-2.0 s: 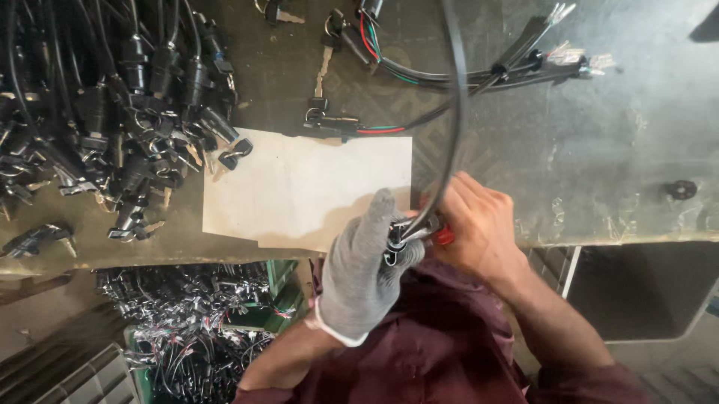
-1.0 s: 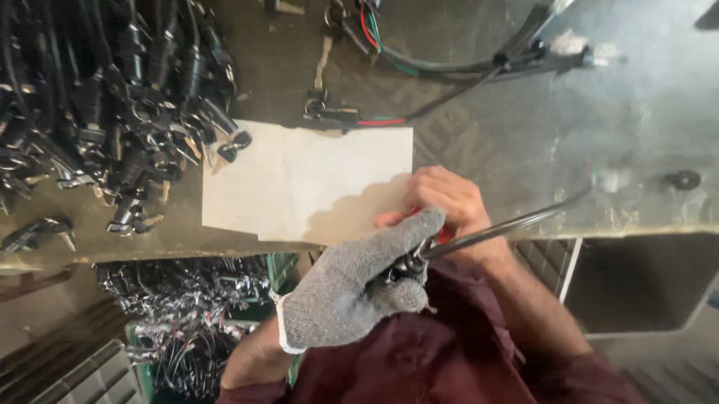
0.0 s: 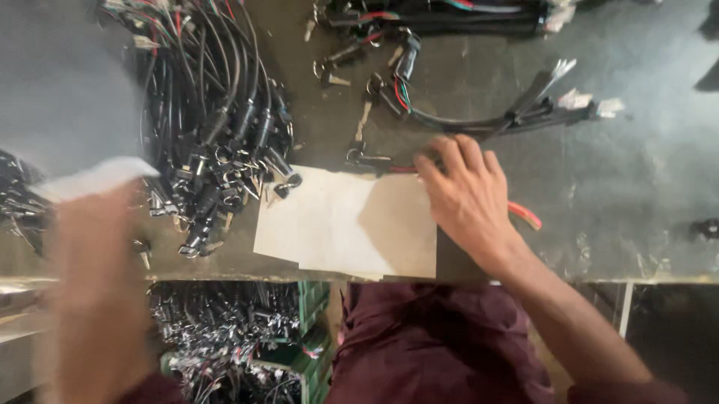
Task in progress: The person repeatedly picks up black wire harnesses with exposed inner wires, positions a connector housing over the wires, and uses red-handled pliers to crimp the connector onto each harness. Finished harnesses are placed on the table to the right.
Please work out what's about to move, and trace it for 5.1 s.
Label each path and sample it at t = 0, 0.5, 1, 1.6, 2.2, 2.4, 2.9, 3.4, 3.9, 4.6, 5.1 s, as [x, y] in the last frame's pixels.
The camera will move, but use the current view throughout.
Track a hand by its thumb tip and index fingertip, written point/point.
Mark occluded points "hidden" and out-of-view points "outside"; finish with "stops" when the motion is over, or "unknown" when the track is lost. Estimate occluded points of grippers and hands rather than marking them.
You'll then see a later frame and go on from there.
black wire harness with key switch: [461, 149] [502, 160] [485, 195] [373, 226] [502, 321] [425, 224] [321, 258] [334, 230] [353, 209] [372, 299] [373, 173]
left hand: [121, 82]/[20, 35] [280, 209]/[225, 162] [421, 256]/[433, 242] [393, 240]/[401, 227] [472, 341]/[478, 323] [393, 249]/[427, 258] [421, 271]/[412, 253] [435, 278]/[421, 256] [428, 264]/[416, 233] [436, 343]/[446, 314] [396, 234]/[405, 200]
right hand: [431, 184]/[423, 161] [455, 220]/[433, 202] [476, 221]/[455, 223] [418, 266]/[436, 256] [646, 369]/[591, 271] [531, 197]/[517, 147] [443, 264]/[432, 231] [446, 278]/[440, 246] [437, 271]/[439, 241] [447, 333]/[439, 331] [394, 288]/[425, 218]

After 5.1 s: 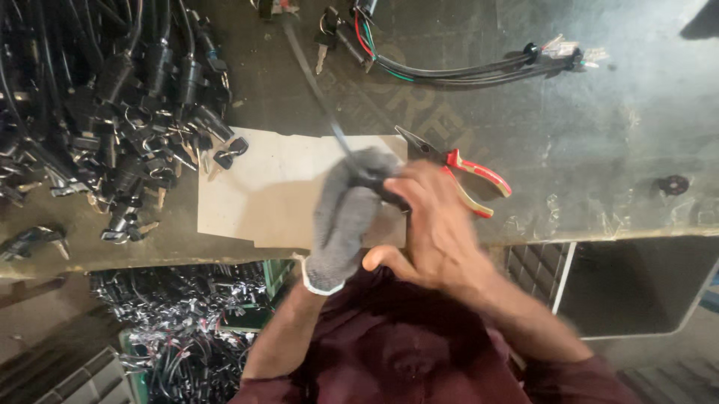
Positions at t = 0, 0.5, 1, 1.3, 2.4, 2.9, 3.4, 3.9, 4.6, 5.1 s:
red-handled needle-nose pliers: [455, 166] [507, 167] [429, 215] [414, 202] [418, 223] [405, 179] [420, 158] stops
black wire harness with key switch: [336, 129] [440, 136] [465, 171] [416, 142] [452, 161] [321, 158] hidden hidden hidden hidden
black wire harness with key switch: [436, 72] [436, 72] [436, 72] [436, 72] [436, 72] [436, 72] [436, 21] [455, 179] [358, 211] [528, 316]
left hand: [365, 199]/[374, 159] [391, 231]/[407, 210] [385, 244]/[395, 219] [393, 252]/[366, 176] [392, 269]/[388, 197] [333, 215]/[329, 196] [293, 130]/[235, 55] [415, 244]/[422, 234] [349, 213]/[356, 195] [485, 336]/[494, 315]
right hand: [366, 257]/[397, 178] [522, 192]/[496, 148] [397, 202]/[429, 195] [420, 207]/[418, 187] [397, 206]/[415, 202] [375, 193]/[410, 161] [430, 49]/[406, 22] [424, 203]/[414, 190] [396, 227]/[420, 223] [620, 337]/[588, 271]

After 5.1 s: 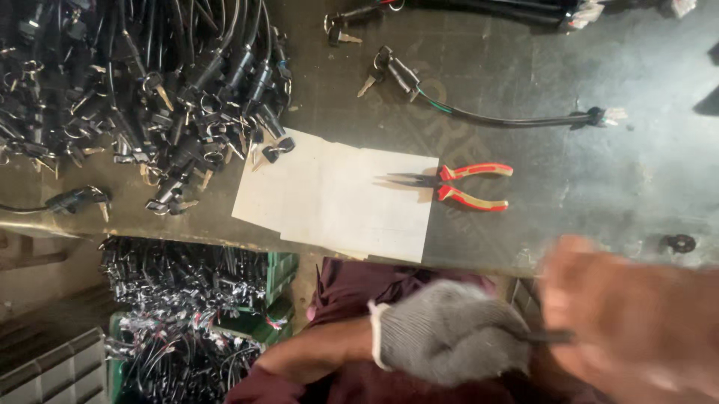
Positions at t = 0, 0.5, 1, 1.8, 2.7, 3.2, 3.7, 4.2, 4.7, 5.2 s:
red-handled needle-nose pliers: [448, 184] [448, 184] [448, 184] [448, 184] [448, 184] [447, 189] [448, 239] [437, 225] [453, 247] [445, 247]
black wire harness with key switch: [539, 336] [366, 176] [315, 185] [401, 137] [429, 177] [396, 131] [500, 238] [467, 199] [489, 187] [487, 180]
left hand: [492, 359]/[502, 340] [397, 219]/[403, 194] [413, 238]/[400, 221] [409, 239]/[386, 184] [438, 252]/[445, 251] [380, 208]/[397, 186] [411, 274]/[426, 229] [415, 282]/[401, 207] [419, 262]/[401, 213] [417, 264]/[405, 205]
right hand: [626, 350]/[602, 285] [417, 248]/[411, 216] [433, 245]/[431, 208] [429, 233]/[419, 212] [435, 259]/[426, 228] [440, 219]/[469, 171] [447, 238]/[452, 218] [432, 230]/[437, 209] [443, 245]/[461, 238] [430, 253]/[442, 236]

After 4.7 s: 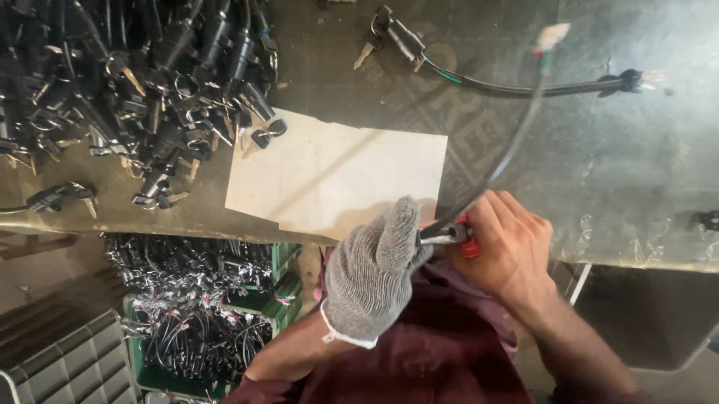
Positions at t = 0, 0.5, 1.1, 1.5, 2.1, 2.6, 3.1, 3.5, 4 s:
red-handled needle-nose pliers: [461, 233] [452, 234] [451, 228] [467, 177] stops
black wire harness with key switch: [501, 166] [499, 157] [471, 206] hidden hidden hidden hidden hidden hidden
black wire harness with key switch: [502, 91] [502, 91] [502, 91] [502, 91] [468, 174] [452, 262] [428, 240] [538, 276] [424, 133]
left hand: [423, 247]/[403, 199] [421, 249]/[407, 188] [423, 240]/[412, 178] [226, 134]/[118, 69] [413, 226]/[429, 209] [434, 225]/[440, 198] [462, 302]/[458, 224] [510, 305]/[508, 274] [411, 216]/[436, 209]
right hand: [449, 226]/[469, 219] [435, 234]/[448, 217] [432, 223]/[439, 207] [427, 157]/[460, 115] [522, 170]/[528, 168] [464, 292]/[456, 278] [467, 259]/[482, 200] [651, 245]/[650, 258] [445, 197]/[452, 153]

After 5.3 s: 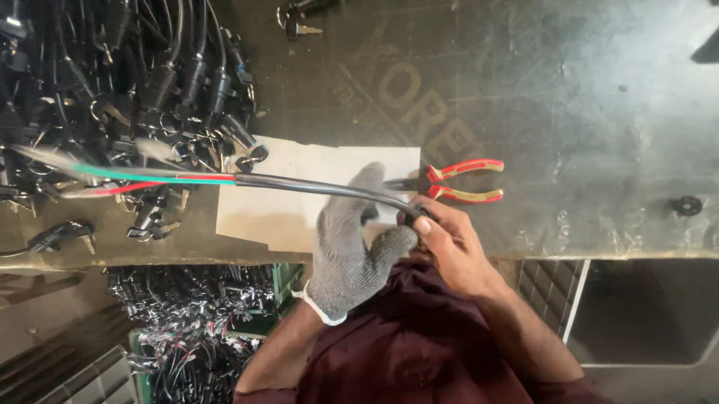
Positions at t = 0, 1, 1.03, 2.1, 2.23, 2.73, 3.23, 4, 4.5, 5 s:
red-handled needle-nose pliers: [439, 184] [439, 184] [439, 184] [437, 233] [436, 229] [433, 230] [433, 239] [425, 203] [441, 166] [441, 166]
black wire harness with key switch: [309, 186] [381, 121] [382, 113] [469, 159] [461, 161] [445, 149] [490, 144] [454, 129] hidden hidden
left hand: [412, 236]/[400, 201] [415, 221]/[416, 181] [412, 220]/[414, 178] [416, 290]/[419, 223] [414, 299]/[413, 222] [416, 263]/[380, 203] [406, 245]/[384, 203] [389, 243]/[369, 184] [209, 109]/[85, 34] [187, 43]/outside
right hand: [419, 222]/[402, 220] [439, 213]/[438, 193] [430, 219]/[435, 191] [422, 221]/[440, 210] [413, 228]/[439, 214] [423, 237]/[435, 212] [415, 246]/[438, 227] [419, 211]/[431, 190] unknown

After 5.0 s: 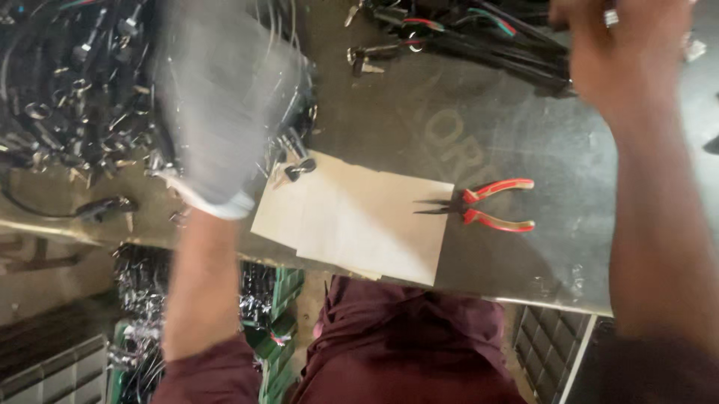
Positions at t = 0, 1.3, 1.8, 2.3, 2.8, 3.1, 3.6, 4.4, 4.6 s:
black wire harness with key switch: hidden [412, 271] [388, 231] [389, 227] [391, 219] [464, 240] [452, 235] [469, 262] [494, 266]
left hand: [286, 73]/outside [343, 214]/[392, 221] [331, 191]/[361, 215] [344, 181]/[375, 197] [420, 251]/[424, 225] [462, 252]/[471, 243] [455, 247]/[451, 230] [463, 276]/[465, 255] [453, 288]/[455, 275]
right hand: [592, 13]/[562, 16] [428, 284]/[429, 273] [445, 254]/[438, 246] [426, 266]/[420, 264] [421, 259]/[437, 211] [486, 234]/[488, 203] [546, 176]/[512, 164] [591, 186]/[582, 190] [702, 222]/[691, 218]

